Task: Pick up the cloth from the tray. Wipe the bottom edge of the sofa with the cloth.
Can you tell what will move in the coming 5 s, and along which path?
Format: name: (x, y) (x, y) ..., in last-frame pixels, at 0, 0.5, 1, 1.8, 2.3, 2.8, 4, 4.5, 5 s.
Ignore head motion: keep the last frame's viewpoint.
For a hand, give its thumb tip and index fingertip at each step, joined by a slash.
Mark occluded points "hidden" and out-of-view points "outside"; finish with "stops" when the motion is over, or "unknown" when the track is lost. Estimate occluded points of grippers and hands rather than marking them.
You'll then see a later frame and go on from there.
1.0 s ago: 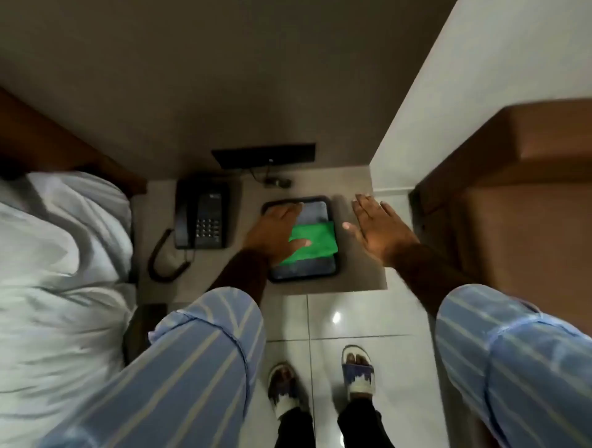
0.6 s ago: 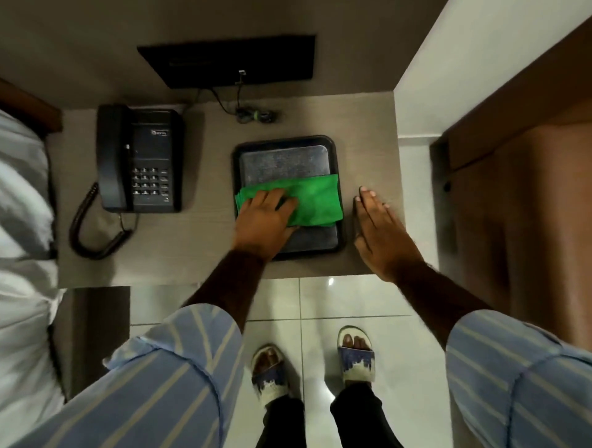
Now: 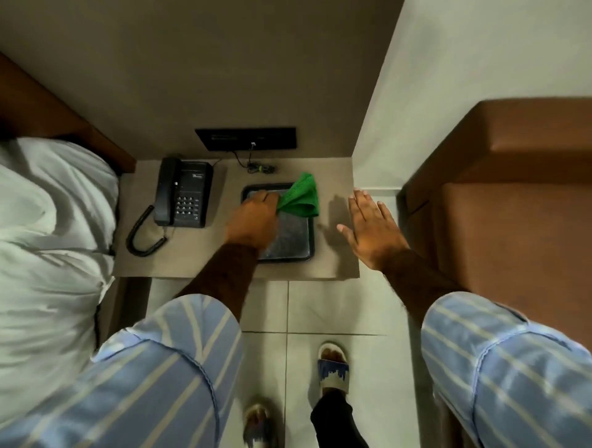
green cloth: (294, 200) (335, 339) outside (432, 381) (428, 418) outside (435, 441) (432, 411) (430, 427)
left hand: (277, 210)/(276, 198) (318, 356)/(305, 329) outside (436, 391)/(434, 389) (433, 423)/(430, 419) outside outside (441, 427)/(437, 417) (435, 426)/(431, 424)
right hand: (340, 222)/(353, 194) (414, 386)/(440, 322) outside (495, 444)/(520, 420) stops

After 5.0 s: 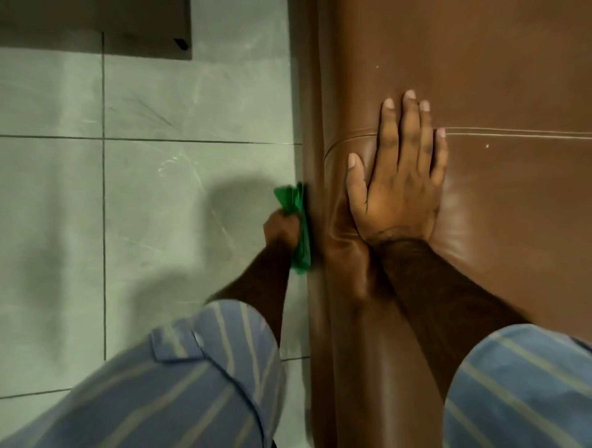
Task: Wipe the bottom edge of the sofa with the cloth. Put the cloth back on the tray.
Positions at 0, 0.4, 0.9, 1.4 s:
green cloth: (298, 222) (273, 173) hidden hidden
left hand: (302, 214)/(300, 221) (274, 164)/(273, 173) unknown

